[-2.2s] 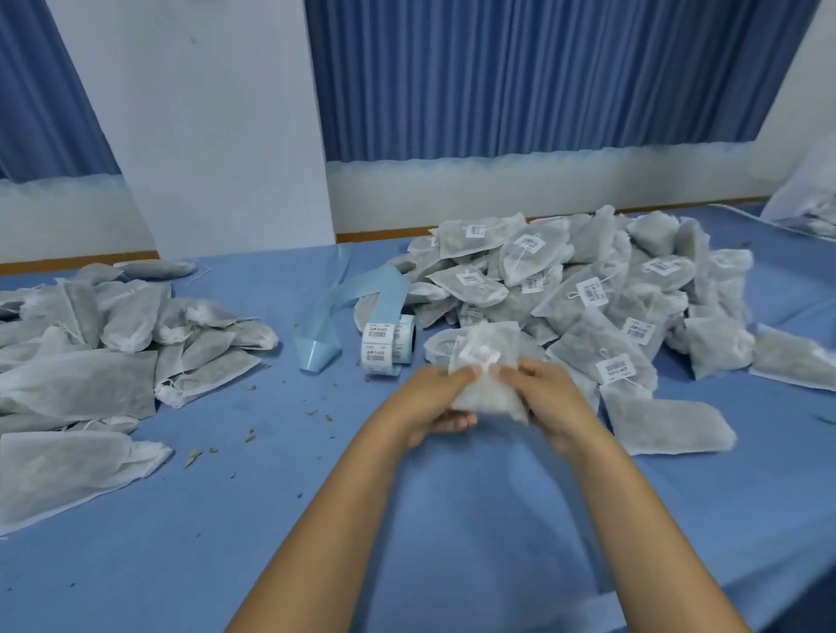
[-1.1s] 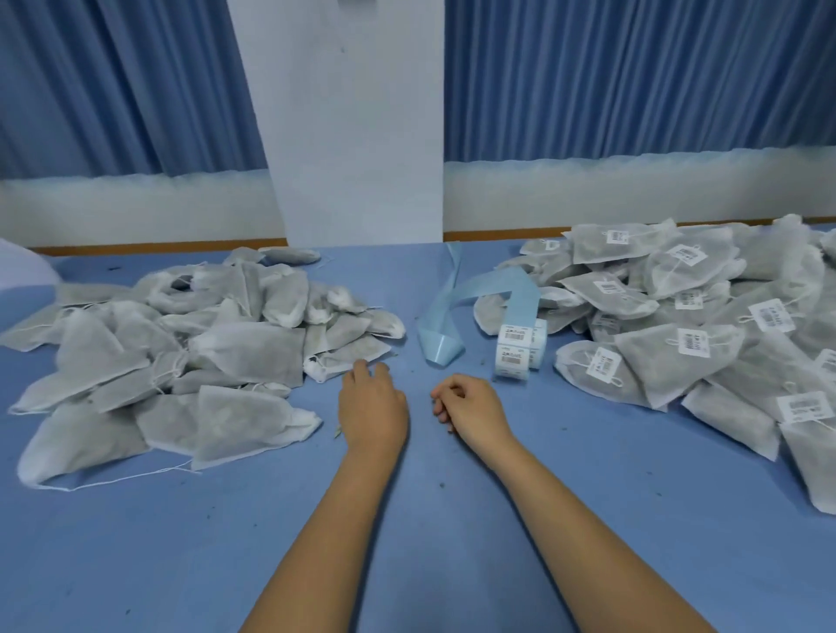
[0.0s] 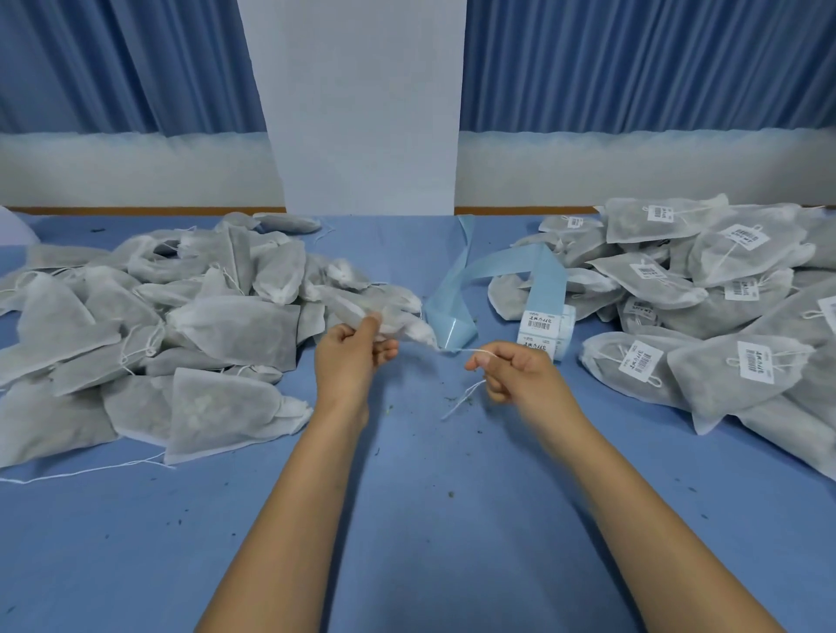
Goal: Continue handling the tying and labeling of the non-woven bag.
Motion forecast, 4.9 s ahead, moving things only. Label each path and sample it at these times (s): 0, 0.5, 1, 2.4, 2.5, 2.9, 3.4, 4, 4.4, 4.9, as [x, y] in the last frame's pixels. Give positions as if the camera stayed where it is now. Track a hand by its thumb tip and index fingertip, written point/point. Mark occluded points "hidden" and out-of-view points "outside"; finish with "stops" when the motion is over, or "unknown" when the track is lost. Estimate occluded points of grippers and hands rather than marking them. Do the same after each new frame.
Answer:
white non-woven bag: [372, 315] [401, 350] [417, 396] [420, 396] [422, 394] [358, 385] [409, 354] [427, 388] [432, 402] [433, 403]
left hand: [372, 314]/[373, 333] [469, 368]/[467, 387] [444, 340]/[451, 358] [453, 344]/[466, 351] [453, 348]/[463, 341] [473, 387]/[477, 390] [444, 339]/[452, 341] [454, 352]/[460, 360] [464, 354]/[472, 369] [462, 352]/[463, 379]
right hand: [478, 355]/[468, 370] [489, 347]/[483, 369] [509, 344]/[504, 357] [466, 369]/[464, 375] [458, 382]/[455, 389] [483, 355]/[479, 358] [455, 373]/[452, 377] [454, 379]/[455, 379] [470, 354]/[471, 364] [466, 358]/[471, 362]

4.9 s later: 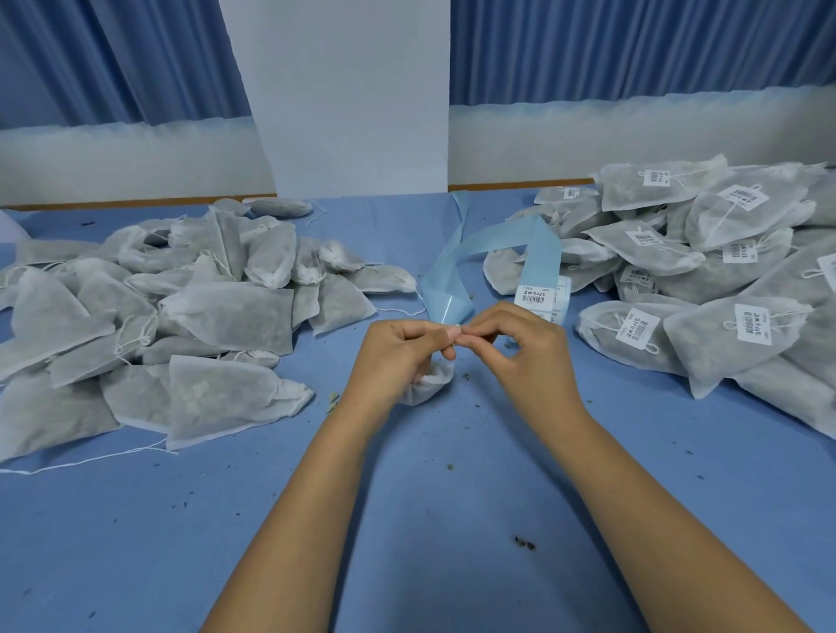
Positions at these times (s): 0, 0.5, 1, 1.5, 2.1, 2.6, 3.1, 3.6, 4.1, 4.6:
white non-woven bag: [428, 378] [409, 385] [419, 359] [431, 346] [476, 314] [526, 299] [475, 302] [463, 347] [454, 343] [451, 339]
barcode label roll with blue backing: [542, 303] [542, 303] [542, 303] [542, 303] [544, 308] [561, 291] [552, 292] stops
white barcode sticker: hidden hidden hidden hidden [525, 322] [506, 308] [487, 294] [483, 317] [479, 312] [485, 323]
left hand: [456, 326]/[457, 354] [445, 348]/[443, 349] [394, 289]/[392, 308] [426, 300]/[408, 291] [445, 288]/[461, 287] [526, 320]/[537, 308] [464, 289]/[471, 291] [462, 316]/[472, 314] [465, 309]/[463, 301] [447, 293]/[451, 277]
right hand: [460, 332]/[465, 336] [526, 302]/[517, 310] [446, 337]/[442, 343] [446, 352]/[446, 355] [535, 315]/[552, 312] [546, 326]/[534, 340] [547, 330]/[536, 336] [502, 294]/[497, 339] [511, 297]/[497, 336] [489, 326]/[492, 351]

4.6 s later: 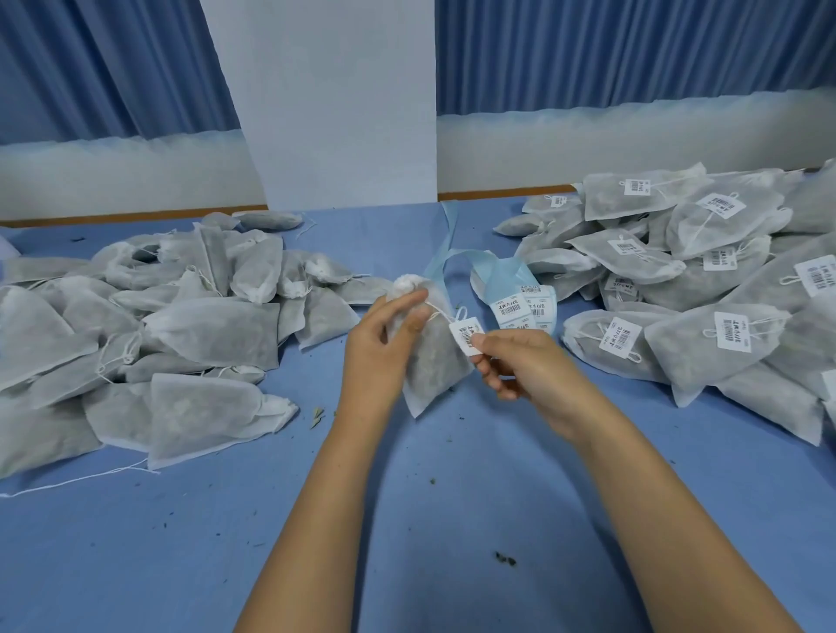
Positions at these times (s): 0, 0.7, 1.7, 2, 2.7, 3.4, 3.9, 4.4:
white non-woven bag: [432, 352] [432, 351] [447, 355] [487, 352] [794, 295] stops
white non-woven bag: [325, 317] [325, 317] [325, 317] [325, 317] [325, 317] [325, 317] [337, 315] [393, 338]
white barcode sticker: [466, 335] [449, 357] [449, 334] [493, 329] [829, 299] stops
left hand: [427, 306]/[431, 291] [451, 343]/[450, 298] [437, 326]/[447, 286] [493, 323]/[458, 261] [660, 265]/[602, 254] [482, 334]/[497, 339] [307, 333]/[313, 320] [359, 315]/[375, 317]
right hand: [469, 339]/[472, 364] [452, 350]/[474, 379] [457, 338]/[465, 342] [502, 327]/[502, 349] [695, 299]/[653, 300] [466, 343]/[455, 339] [436, 372]/[426, 389] [417, 363]/[424, 333]

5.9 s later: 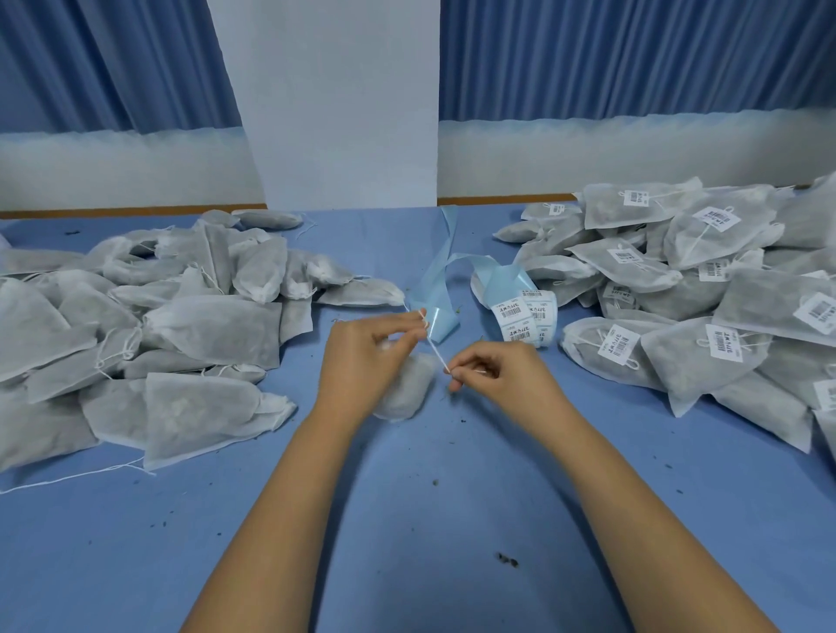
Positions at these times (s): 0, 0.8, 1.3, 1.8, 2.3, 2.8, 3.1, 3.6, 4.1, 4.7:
white non-woven bag: [408, 389] [419, 391] [426, 398] [430, 401] [414, 408] [417, 395] [427, 385] [429, 357] [421, 351] [509, 317]
white barcode sticker: hidden hidden hidden hidden hidden hidden hidden hidden [511, 311] [489, 305]
left hand: [419, 329]/[430, 324] [436, 328]/[441, 330] [445, 335]/[456, 348] [451, 335]/[458, 349] [436, 339]/[448, 350] [433, 344]/[405, 356] [416, 342]/[405, 333] [438, 325]/[436, 321] [408, 328]/[364, 295] [503, 346]/[511, 325]
right hand: [453, 371]/[446, 375] [450, 356]/[444, 361] [458, 340]/[456, 346] [459, 339]/[458, 342] [520, 311]/[514, 317] [545, 294]/[538, 295] [442, 350]/[445, 359] [444, 364]/[443, 367] [530, 331]/[539, 313] [514, 341]/[506, 349]

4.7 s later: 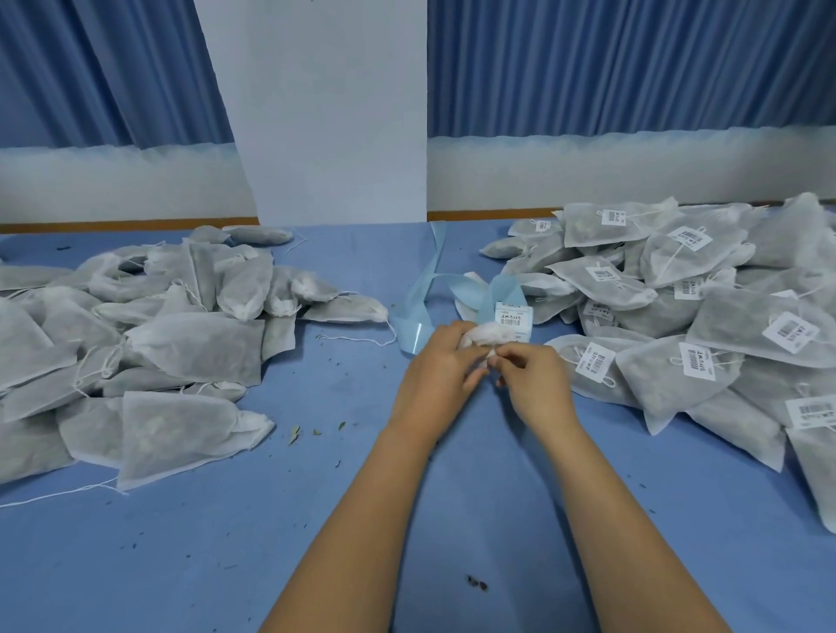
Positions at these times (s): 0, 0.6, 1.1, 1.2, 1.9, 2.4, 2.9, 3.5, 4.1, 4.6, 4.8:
white non-woven bag: [486, 335] [443, 324] [368, 363] [376, 366] [409, 407] [406, 392] [405, 386] [411, 387] [430, 387] [428, 378] [427, 386]
barcode label roll with blue backing: [512, 324] [508, 331] [497, 330] stops
white barcode sticker: [468, 323] [446, 317] [364, 333] [372, 335] [439, 378] [476, 344] [412, 379] [410, 371] [425, 362] [422, 369] [423, 372]
left hand: [481, 364]/[489, 343] [442, 338]/[450, 341] [346, 329]/[356, 329] [356, 332]/[364, 332] [427, 362]/[430, 374] [415, 369]/[416, 362] [406, 337]/[410, 352] [409, 367]/[404, 323] [435, 381]/[432, 326] [423, 357]/[414, 300] [414, 348]/[389, 297]
right hand: [493, 359]/[484, 367] [490, 367]/[477, 367] [471, 367]/[477, 366] [465, 368]/[477, 368] [432, 366]/[430, 363] [464, 346]/[463, 341] [421, 389]/[417, 378] [433, 388]/[423, 381] [429, 374]/[435, 375] [428, 368]/[436, 360] [425, 374]/[428, 371]

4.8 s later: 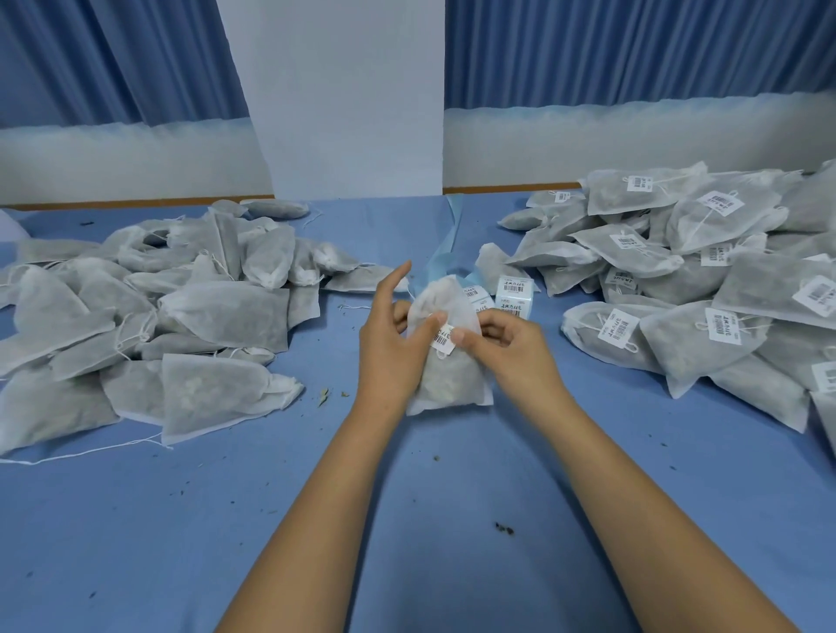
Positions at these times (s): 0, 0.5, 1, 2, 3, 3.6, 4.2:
white non-woven bag: [448, 352] [539, 354] [745, 232] stops
white non-woven bag: [303, 304] [303, 304] [303, 304] [312, 299] [377, 295] [329, 344] [390, 366]
white barcode sticker: [445, 338] [534, 335] [773, 232] stops
left hand: [440, 312]/[416, 261] [549, 341]/[523, 312] [617, 320]/[614, 311] [304, 318]/[311, 320] [384, 288]/[386, 276] [433, 328]/[424, 346] [420, 308]/[430, 309]
right hand: [450, 337]/[454, 334] [553, 373]/[542, 368] [592, 338]/[585, 325] [418, 366]/[417, 374] [395, 369]/[385, 370] [435, 341]/[427, 360] [444, 340]/[432, 356]

